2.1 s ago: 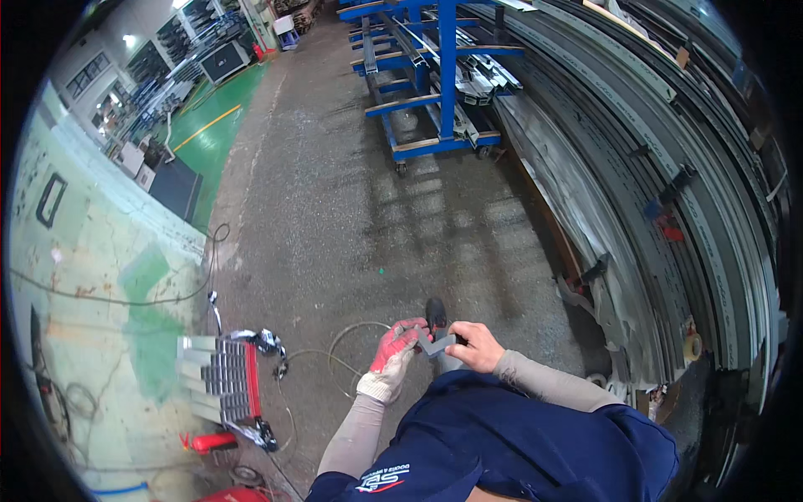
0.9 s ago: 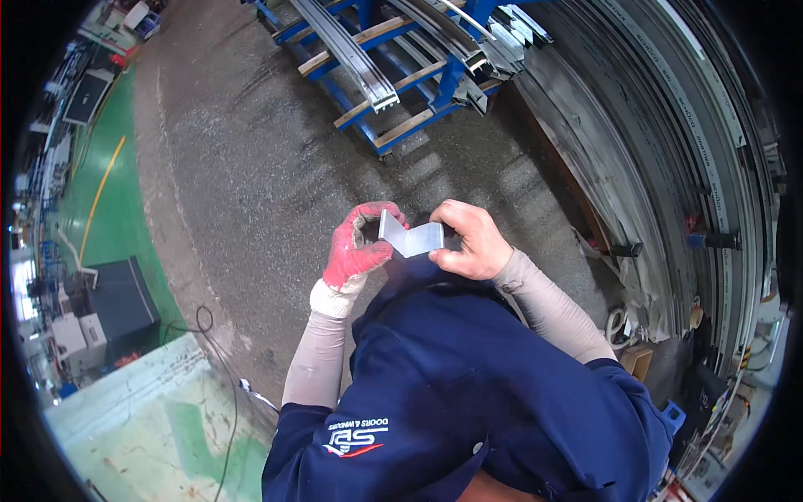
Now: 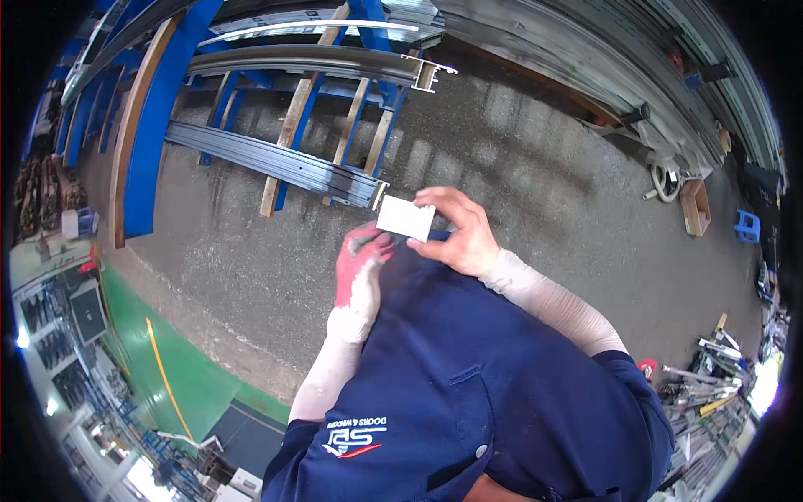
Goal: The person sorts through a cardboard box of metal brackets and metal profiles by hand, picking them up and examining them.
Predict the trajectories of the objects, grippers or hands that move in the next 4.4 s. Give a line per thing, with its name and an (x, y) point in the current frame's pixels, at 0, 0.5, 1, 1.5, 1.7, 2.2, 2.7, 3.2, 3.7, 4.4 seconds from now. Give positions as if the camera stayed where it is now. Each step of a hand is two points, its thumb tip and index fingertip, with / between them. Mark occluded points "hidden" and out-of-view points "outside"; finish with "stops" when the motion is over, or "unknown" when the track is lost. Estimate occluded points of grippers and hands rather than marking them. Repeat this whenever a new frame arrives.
L-shaped aluminium corner bracket: (405, 218) (395, 204) (395, 204) (391, 203) (392, 202) (388, 202) (382, 199) (393, 203) stops
left hand: (370, 247)/(372, 224) (338, 203)/(347, 195) (337, 198)/(348, 193) (335, 192)/(343, 184) stops
right hand: (414, 244)/(418, 205) (402, 228)/(408, 191) (400, 228)/(406, 190) (396, 226)/(406, 185) (396, 226)/(404, 188) (393, 225)/(402, 188) (386, 220)/(392, 183) (398, 223)/(407, 190) (409, 227)/(417, 192) (399, 226)/(407, 188)

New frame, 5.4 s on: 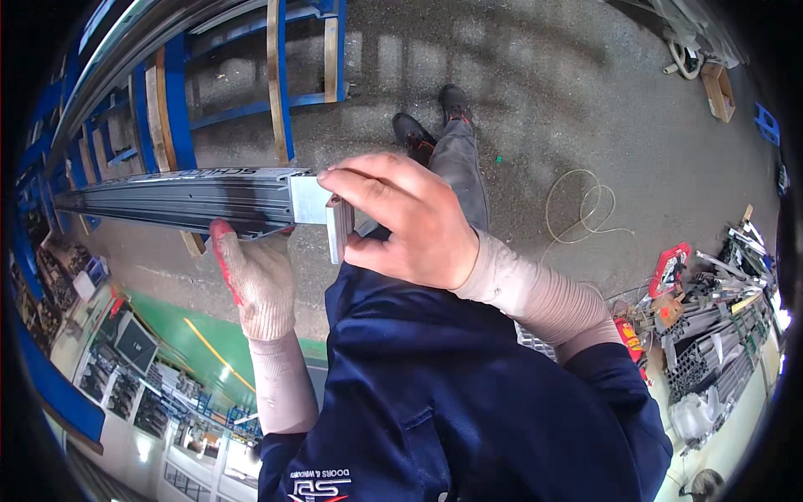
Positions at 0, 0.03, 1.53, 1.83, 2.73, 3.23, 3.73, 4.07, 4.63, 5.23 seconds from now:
L-shaped aluminium corner bracket: (324, 208) (324, 209) (320, 207) (313, 205) (311, 187) (306, 190) (304, 193) (319, 193) (466, 187) (723, 247)
left hand: (211, 225)/(226, 184) (210, 225)/(225, 184) (213, 224)/(226, 184) (214, 223)/(229, 183) (239, 201)/(254, 171) (245, 200)/(267, 164) (250, 194)/(256, 171) (243, 198)/(252, 171) (426, 239)/(417, 168) (716, 249)/(723, 214)
right hand: (353, 232)/(331, 180) (352, 231)/(329, 181) (344, 236)/(322, 181) (343, 230)/(321, 171) (335, 213)/(326, 165) (330, 225)/(313, 150) (317, 235)/(321, 141) (336, 219)/(326, 172) (467, 233)/(488, 167) (712, 265)/(732, 249)

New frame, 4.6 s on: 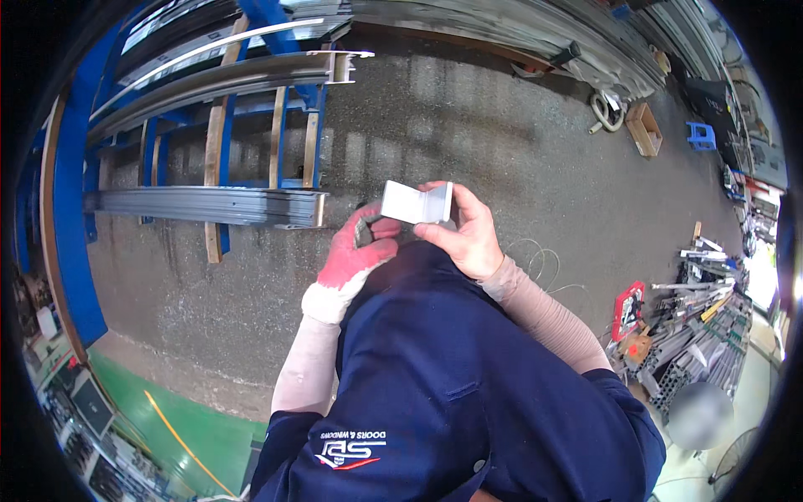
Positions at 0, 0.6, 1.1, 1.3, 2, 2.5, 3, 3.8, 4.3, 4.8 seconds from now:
L-shaped aluminium corner bracket: (417, 203) (630, 225) (673, 213) (684, 209) (714, 217) (724, 194) (726, 178) (718, 142) (663, 126) (628, 125)
left hand: (395, 244)/(386, 208) (622, 227)/(621, 202) (667, 208)/(667, 201) (681, 202)/(680, 199) (714, 211)/(713, 210) (725, 189)/(723, 188) (727, 176)/(725, 173) (715, 138)/(711, 135) (683, 144)/(681, 145) (673, 135)/(672, 136)
right hand: (420, 232)/(428, 191) (624, 241)/(641, 224) (671, 221)/(681, 221) (684, 215)/(687, 216) (715, 218)/(713, 219) (723, 195)/(722, 195) (725, 181)/(724, 180) (719, 143)/(717, 140) (665, 128)/(663, 127) (629, 127)/(626, 123)

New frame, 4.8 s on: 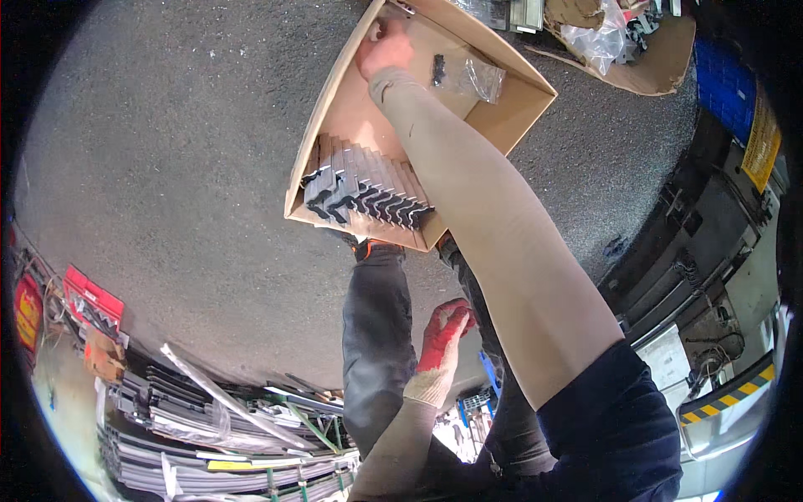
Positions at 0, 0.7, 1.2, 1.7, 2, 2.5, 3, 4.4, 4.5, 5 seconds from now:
L-shaped aluminium corner bracket: (375, 30) (386, 17) (391, 19) (388, 21) (386, 22) (383, 25) (381, 29) (393, 8) (393, 8) hidden
left hand: (464, 311)/(462, 305) (457, 306)/(458, 302) (463, 306)/(464, 300) (463, 308)/(463, 302) (465, 306)/(465, 301) (467, 304)/(467, 299) (469, 305)/(469, 300) (434, 303)/(431, 295) (409, 319)/(408, 306) (355, 422)/(351, 405)
right hand: (362, 31)/(383, 27) (368, 28)/(384, 13) (400, 13)/(412, 11) (378, 22)/(410, 17) (368, 27)/(390, 25) (371, 37)/(379, 26) (389, 22)/(402, 13) (511, 254)/(511, 243) (536, 310)/(539, 302) (505, 444)/(510, 408)

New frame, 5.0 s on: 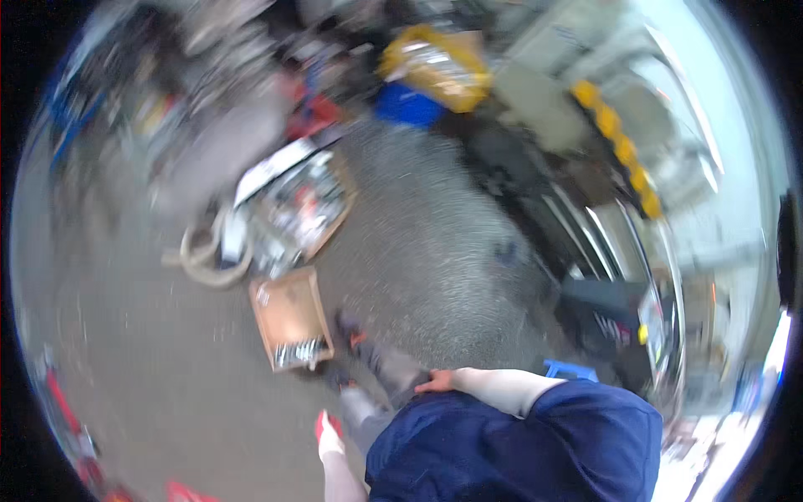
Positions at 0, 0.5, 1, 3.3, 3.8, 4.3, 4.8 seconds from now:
long thin metal stick: hidden (415, 58) (415, 58) (433, 63) (471, 83) (534, 102) (555, 97)
left hand: (321, 411)/(325, 413) (301, 359)/(301, 365) (476, 282)/(467, 286) (444, 74)/(439, 79) (483, 75)/(474, 76) (521, 71)/(520, 71) (549, 77)/(549, 76)
right hand: (415, 387)/(427, 377) (445, 358)/(445, 353) (531, 378)/(529, 383) (527, 173)/(525, 184) (516, 187)/(512, 197) (526, 198)/(521, 209) (511, 210)/(505, 221)

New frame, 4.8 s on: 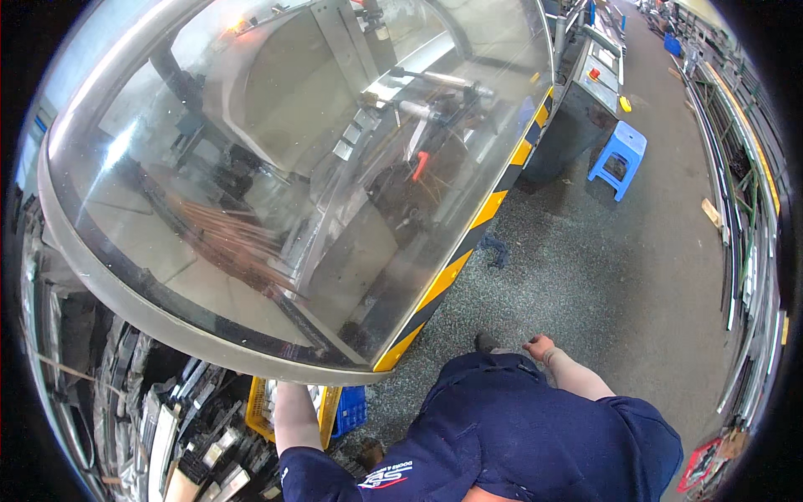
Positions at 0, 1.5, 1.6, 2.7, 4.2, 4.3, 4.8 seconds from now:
long thin metal stick: (305, 257) (302, 450) (321, 444) hidden (239, 405) stops
air blow gun with coiled hose: hidden hidden hidden hidden (480, 352) (470, 352) (452, 355)
small cut aluminium brackets: hidden (254, 327) (254, 327) hidden (271, 295) (272, 297) (289, 268)
left hand: (296, 310)/(289, 303) (370, 445)/(373, 452) (370, 440)/(373, 447) (364, 460)/(360, 460) (303, 288)/(298, 294) (302, 292)/(297, 298) (311, 262)/(307, 266)
right hand: (522, 346)/(529, 344) (489, 349)/(496, 342) (495, 350)/(502, 342) (419, 229)/(428, 213) (473, 363)/(482, 353) (465, 364)/(475, 355) (446, 364)/(456, 358)

